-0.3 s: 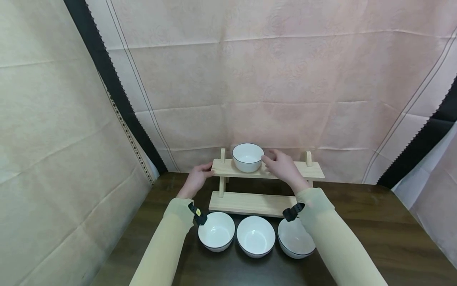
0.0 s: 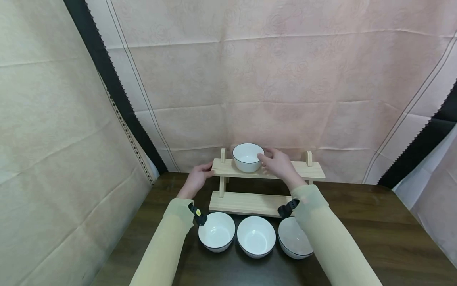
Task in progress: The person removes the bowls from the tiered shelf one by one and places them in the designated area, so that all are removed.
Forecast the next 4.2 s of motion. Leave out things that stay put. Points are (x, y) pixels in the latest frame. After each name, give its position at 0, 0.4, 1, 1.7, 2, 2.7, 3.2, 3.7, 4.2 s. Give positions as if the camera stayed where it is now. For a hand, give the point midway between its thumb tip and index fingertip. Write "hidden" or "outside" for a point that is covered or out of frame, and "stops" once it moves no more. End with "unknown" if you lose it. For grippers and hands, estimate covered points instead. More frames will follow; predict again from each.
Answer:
white bowl with dark rim: (248, 157) (248, 157) (248, 157) (248, 157) (250, 159) (262, 169) (279, 194) (314, 212) hidden
right hand: (259, 150) (258, 153) (258, 153) (258, 153) (260, 153) (274, 165) (291, 188) (326, 207) unknown

